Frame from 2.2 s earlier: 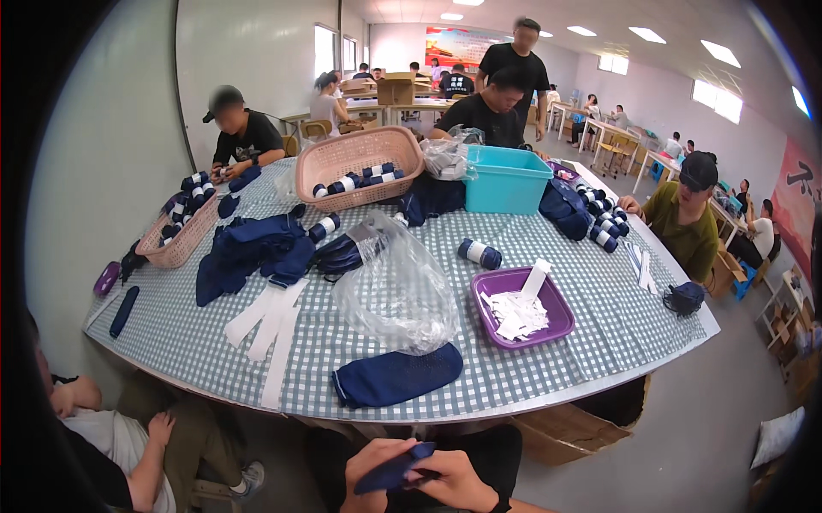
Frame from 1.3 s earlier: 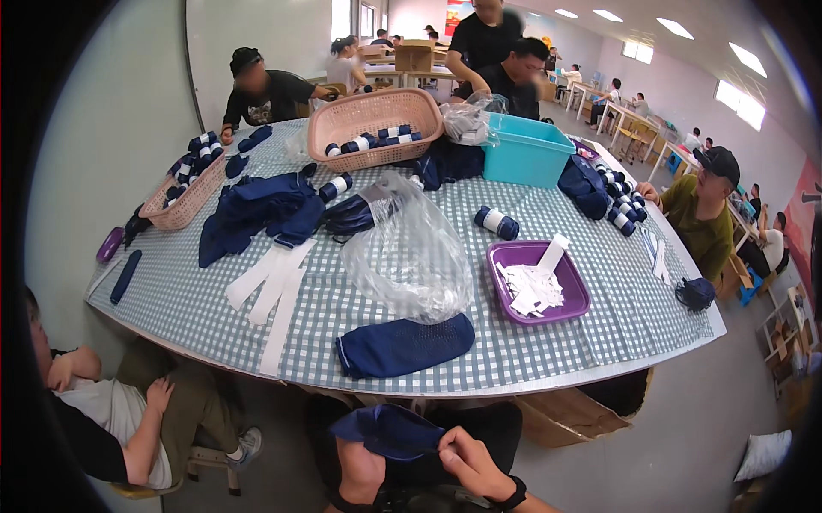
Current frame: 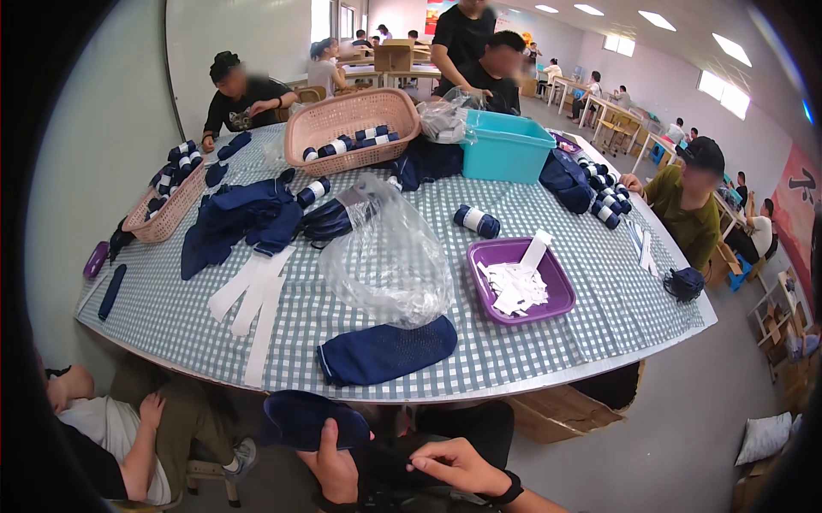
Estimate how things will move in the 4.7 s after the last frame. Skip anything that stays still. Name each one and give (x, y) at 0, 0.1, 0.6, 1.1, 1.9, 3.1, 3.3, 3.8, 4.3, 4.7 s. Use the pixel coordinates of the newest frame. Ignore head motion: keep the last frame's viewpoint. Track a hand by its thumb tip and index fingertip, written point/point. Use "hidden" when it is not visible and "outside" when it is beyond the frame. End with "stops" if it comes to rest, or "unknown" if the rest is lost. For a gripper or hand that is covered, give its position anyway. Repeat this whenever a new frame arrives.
navy eye mask with black strap: (312, 421) (312, 418) (433, 448) (447, 466) (480, 450) (457, 451) (455, 452) (448, 463) (463, 461) (460, 459)
left hand: (324, 419)/(303, 402) (328, 419)/(308, 400) (443, 473)/(441, 450) (455, 500)/(461, 456) (359, 419)/(375, 418) (337, 373)/(332, 361) (335, 372)/(328, 366) (325, 382)/(339, 378) (331, 389)/(344, 380) (342, 398)/(352, 387)
right hand: (418, 461)/(411, 465) (414, 475)/(422, 479) (441, 472)/(435, 453) (468, 467)/(455, 459) (489, 430)/(483, 436) (460, 450)/(482, 465) (456, 453)/(480, 468) (450, 464)/(471, 476) (468, 455)/(463, 453) (465, 454)/(458, 454)

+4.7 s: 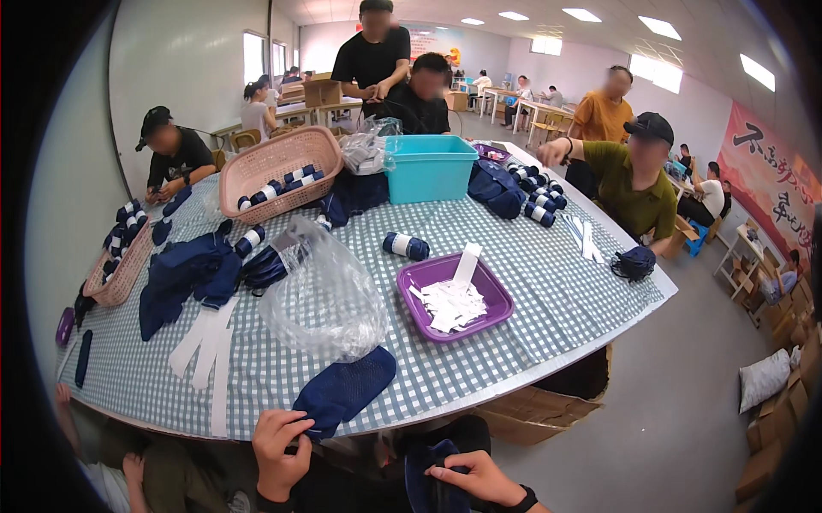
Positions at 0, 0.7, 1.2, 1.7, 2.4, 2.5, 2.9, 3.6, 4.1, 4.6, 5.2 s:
navy eye mask with black strap: (434, 478) (432, 481) (432, 486) (449, 492) (357, 364) (325, 347) (272, 363) stops
navy socks with grip dots: (343, 390) (343, 390) (346, 393) (351, 393) (347, 419) (364, 421) (354, 393) (358, 393) (367, 381) (367, 385) (368, 378)
left hand: (303, 437)/(309, 425) (307, 440)/(306, 425) (308, 446)/(305, 419) (342, 440)/(340, 425) (357, 437)/(353, 422) (357, 438)/(354, 422) (358, 442)/(356, 424) (350, 441)/(353, 419) (351, 445)/(355, 426) (362, 437)/(359, 408) (361, 417)/(349, 389)
right hand: (437, 473)/(430, 473) (429, 473)/(428, 474) (429, 475)/(429, 477) (450, 473)/(445, 477) (363, 333)/(352, 345) (325, 321)/(318, 333) (355, 343)/(354, 336) (382, 365)/(390, 349) (378, 339)/(387, 317) (383, 438)/(371, 410) (376, 411)/(382, 405)

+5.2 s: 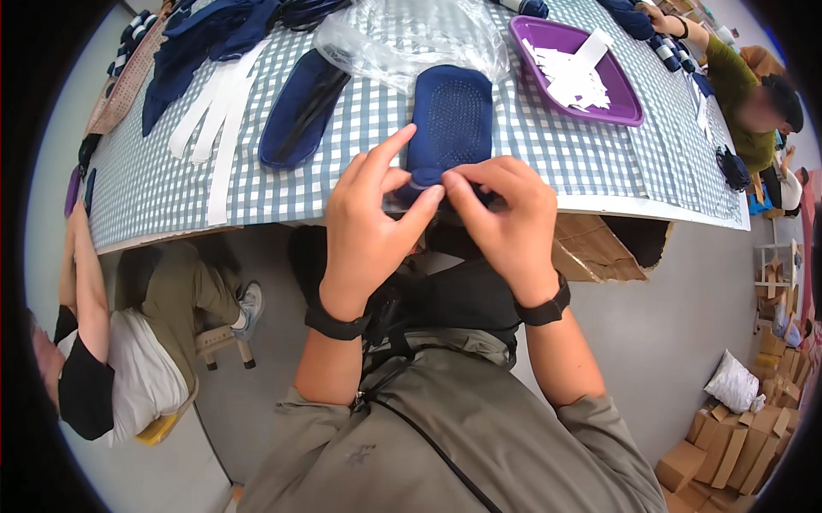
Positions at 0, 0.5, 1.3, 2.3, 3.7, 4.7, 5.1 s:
left hand: (425, 190)/(416, 145) (417, 181)/(419, 166) (415, 210)/(436, 186) (434, 174)/(426, 164) (425, 173)/(417, 168) (423, 198)/(431, 173) (425, 197)/(434, 171)
right hand: (450, 184)/(459, 176) (458, 179)/(465, 178) (466, 182)/(471, 177) (462, 172)/(476, 172) (452, 160)/(471, 168) (463, 162)/(469, 153) (463, 199)/(463, 173)

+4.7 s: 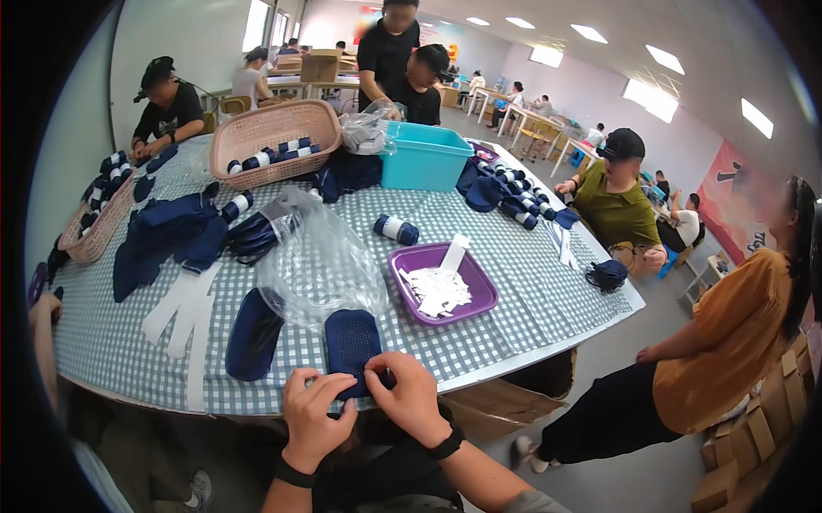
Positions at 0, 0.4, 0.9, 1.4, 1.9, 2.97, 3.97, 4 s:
left hand: (347, 401)/(349, 385) (348, 400)/(350, 383) (349, 398)/(346, 378) (346, 389)/(339, 379) (342, 382)/(336, 377) (358, 383)/(350, 384) (353, 399)/(353, 378) (353, 399)/(353, 378)
right hand: (369, 373)/(372, 366) (374, 398)/(370, 381) (370, 387)/(369, 372) (361, 373)/(373, 376) (359, 378)/(365, 374) (376, 397)/(370, 380) (369, 381)/(366, 371) (372, 381)/(366, 373)

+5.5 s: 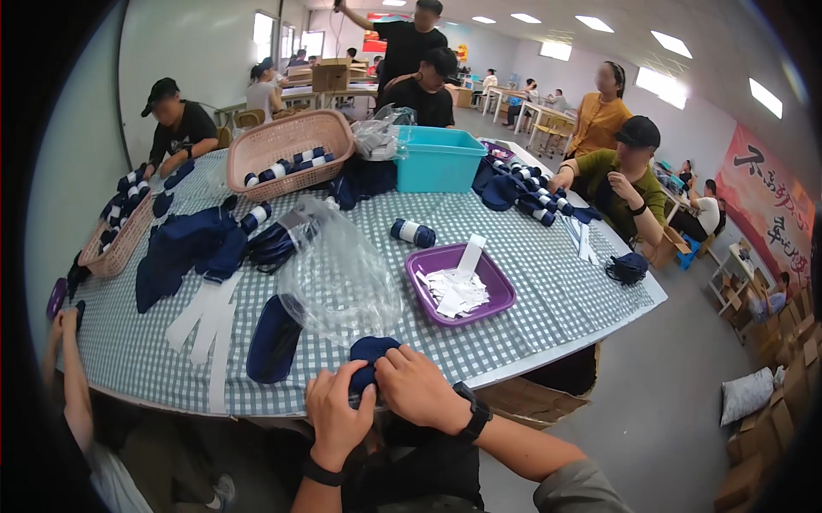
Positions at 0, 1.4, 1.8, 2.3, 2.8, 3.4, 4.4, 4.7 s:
navy socks with grip dots: (369, 360) (373, 366) (372, 369) (372, 370) (375, 374) (373, 374) (417, 417) outside
left hand: (373, 388)/(365, 367) (379, 382)/(370, 375) (379, 380)/(371, 376) (379, 383)/(370, 374) (334, 428)/(336, 426) (292, 440)/(300, 427) (258, 425)/(292, 405) (264, 423)/(292, 403)
right hand: (382, 382)/(387, 375) (390, 381)/(385, 368) (386, 374)/(390, 373) (384, 372)/(395, 376) (385, 368)/(394, 373) (382, 356)/(396, 367) (408, 393)/(419, 405) outside

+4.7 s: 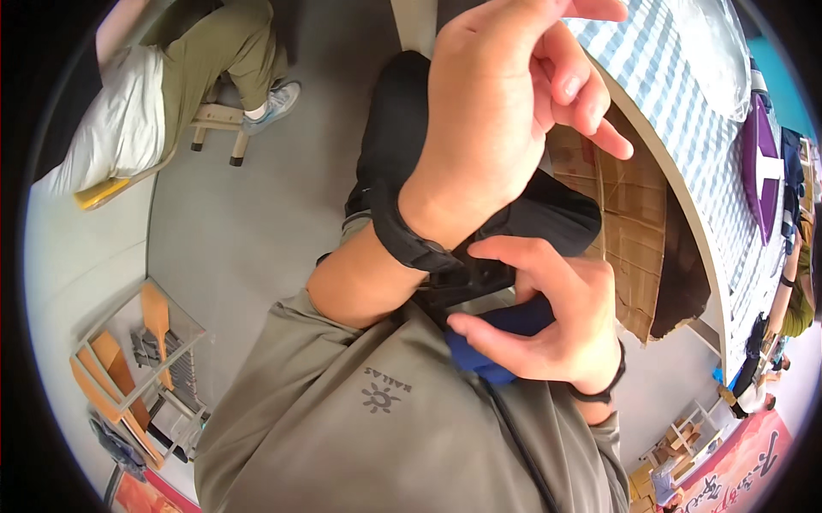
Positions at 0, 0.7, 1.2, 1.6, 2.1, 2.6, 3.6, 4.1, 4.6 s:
navy socks with grip dots: (498, 336) (468, 339) (454, 357) (462, 369) (457, 370) (606, 303) (521, 245) (561, 231) (543, 199)
left hand: outside/(622, 18) outside (636, 122)/(629, 122) (574, 18)/(526, 62) (594, 5)/(555, 99) (499, 335)/(473, 330) (484, 264)/(504, 235) (540, 243)/(553, 208) (531, 197)/(543, 185)
right hand: (468, 312)/(490, 256) (455, 306)/(443, 278) (443, 329)/(439, 306) (453, 337)/(442, 309) (442, 347)/(433, 313) (646, 255)/(641, 254) (518, 273)/(561, 248) (538, 255)/(555, 229) (534, 218)/(544, 203)

